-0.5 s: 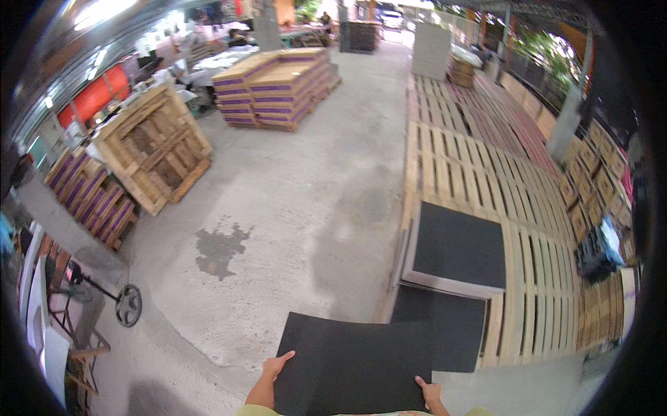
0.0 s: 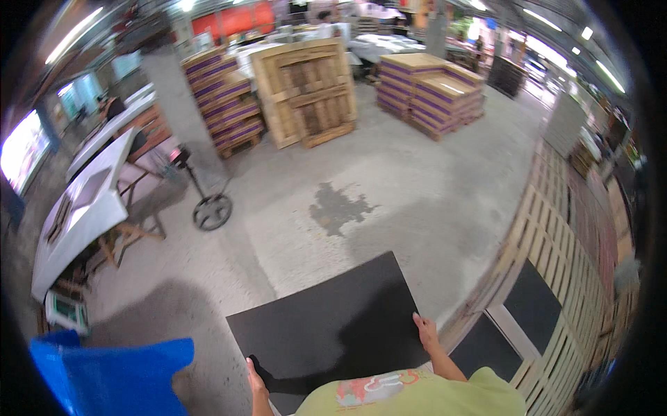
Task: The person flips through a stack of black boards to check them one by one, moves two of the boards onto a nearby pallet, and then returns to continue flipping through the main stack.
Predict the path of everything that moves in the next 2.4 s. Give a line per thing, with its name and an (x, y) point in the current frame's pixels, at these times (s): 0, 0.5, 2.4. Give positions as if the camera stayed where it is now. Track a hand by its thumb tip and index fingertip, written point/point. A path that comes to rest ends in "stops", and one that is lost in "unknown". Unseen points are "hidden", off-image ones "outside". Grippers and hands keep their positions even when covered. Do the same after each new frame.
stack of black boards: (328, 331) (229, 320) (71, 197)
left hand: (247, 358)/(259, 361) (208, 387)/(222, 397) (50, 225)/(52, 223)
right hand: (417, 314)/(417, 321) (278, 261)/(284, 267) (107, 177)/(111, 171)

